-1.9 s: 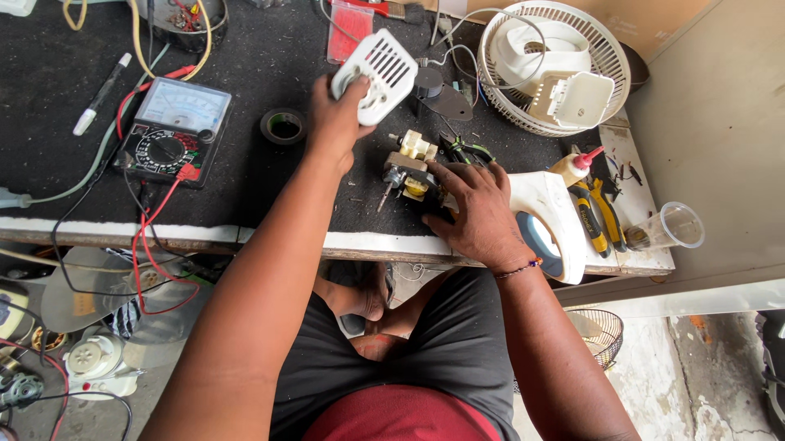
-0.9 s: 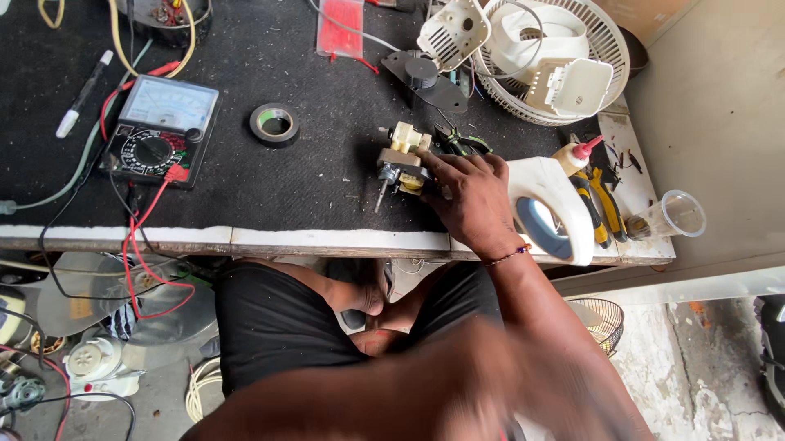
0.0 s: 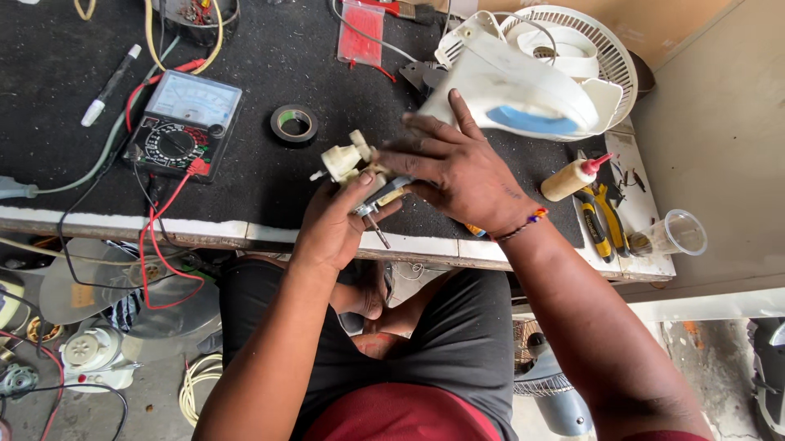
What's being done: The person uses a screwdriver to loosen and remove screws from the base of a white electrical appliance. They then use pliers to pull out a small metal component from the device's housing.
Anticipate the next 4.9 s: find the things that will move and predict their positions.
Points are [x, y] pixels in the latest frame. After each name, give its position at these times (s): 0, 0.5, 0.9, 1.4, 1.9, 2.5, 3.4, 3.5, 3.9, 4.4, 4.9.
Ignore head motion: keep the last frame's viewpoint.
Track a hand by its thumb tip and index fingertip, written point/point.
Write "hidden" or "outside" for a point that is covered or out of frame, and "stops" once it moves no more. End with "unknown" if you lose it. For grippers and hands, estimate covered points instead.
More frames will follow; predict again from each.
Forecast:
white fan stand with attached motor: [478, 98] [443, 83] [449, 78] [470, 103] [432, 100] [399, 106] [404, 105] [403, 103] [412, 100] [418, 102] [426, 103]
red-handled screwdriver: hidden hidden hidden hidden hidden [483, 205] [483, 205] [479, 194] [515, 171] [462, 110] [451, 111]
left hand: [371, 174]/[375, 171] [377, 196]/[361, 168] [393, 216]/[362, 162] [386, 220]/[404, 158] [398, 210]/[350, 110] [418, 211]/[366, 116] [416, 200]/[366, 110] [417, 202]/[365, 109] [419, 206]/[365, 113] stops
right hand: [400, 191]/[374, 155] [421, 167]/[423, 139] [415, 147]/[413, 127] [420, 150]/[422, 127] [397, 162]/[392, 132] [473, 193]/[482, 185] [483, 195]/[494, 184] [476, 207]/[488, 196] [521, 181]/[536, 162] [480, 91]/[524, 32] [469, 92]/[504, 30]

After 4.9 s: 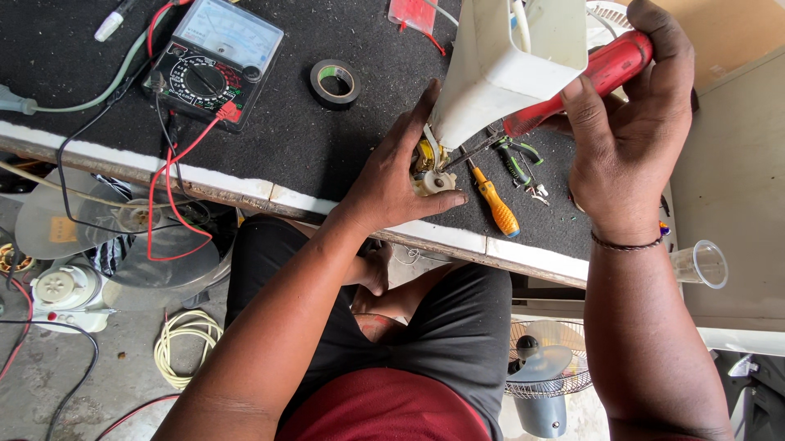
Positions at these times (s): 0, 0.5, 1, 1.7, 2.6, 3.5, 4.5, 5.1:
white fan stand with attached motor: [487, 86] [486, 84] [485, 84] [478, 83] [474, 88] [470, 86] [464, 85] [463, 83]
red-handled screwdriver: [554, 100] [563, 94] [590, 28] [508, 111] [506, 112] [508, 109] [526, 89] [530, 84]
right hand: [572, 82]/[637, 16] [571, 78]/[623, 11] [547, 61]/[573, 26] outside/[604, 41] outside/[594, 67] outside/[614, 57] outside/[600, 62] outside/[584, 20]

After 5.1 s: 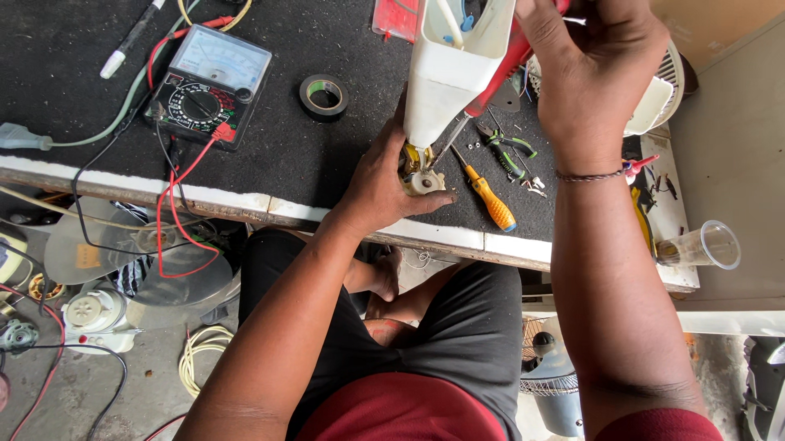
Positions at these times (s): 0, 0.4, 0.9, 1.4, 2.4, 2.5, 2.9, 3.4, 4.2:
right hand: outside/[543, 12] outside/[559, 17] outside/[564, 27] outside/[562, 9] [534, 2]/[553, 40] outside/[548, 39] outside/[570, 51] outside/[537, 18] outside/[550, 31]

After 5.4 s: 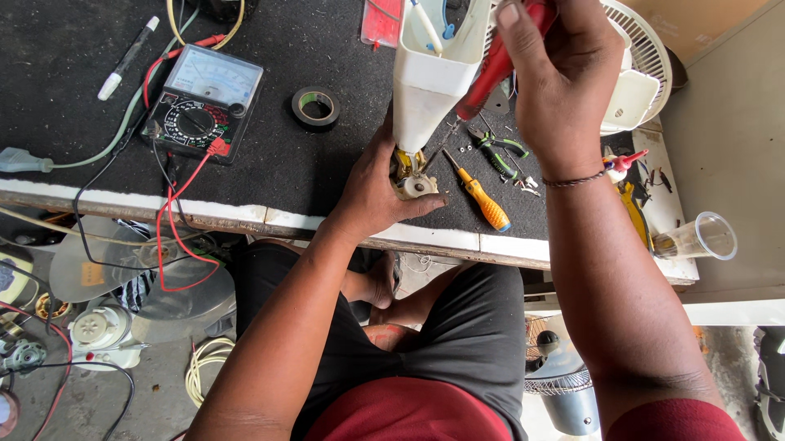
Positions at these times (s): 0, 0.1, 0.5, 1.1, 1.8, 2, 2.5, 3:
white fan stand with attached motor: [426, 93] [427, 92] [429, 89] [417, 93] [412, 92] [414, 91] [421, 93] [409, 95]
red-handled screwdriver: [486, 82] [488, 82] [572, 156] [451, 172] [544, 137] [551, 144] [533, 150] [549, 185]
left hand: [443, 204]/[401, 113] [443, 204]/[401, 113] [442, 204]/[399, 115] [438, 200]/[398, 107] [441, 203]/[399, 112] [443, 204]/[401, 110] [440, 196]/[403, 112] [415, 169]/[395, 111]
right hand: [506, 10]/[525, 30] [522, 2]/[533, 19] [592, 80]/[579, 80] [423, 171]/[425, 160] [512, 143]/[513, 126] [521, 138]/[525, 130] [516, 148]/[526, 126] [391, 213]/[426, 172]

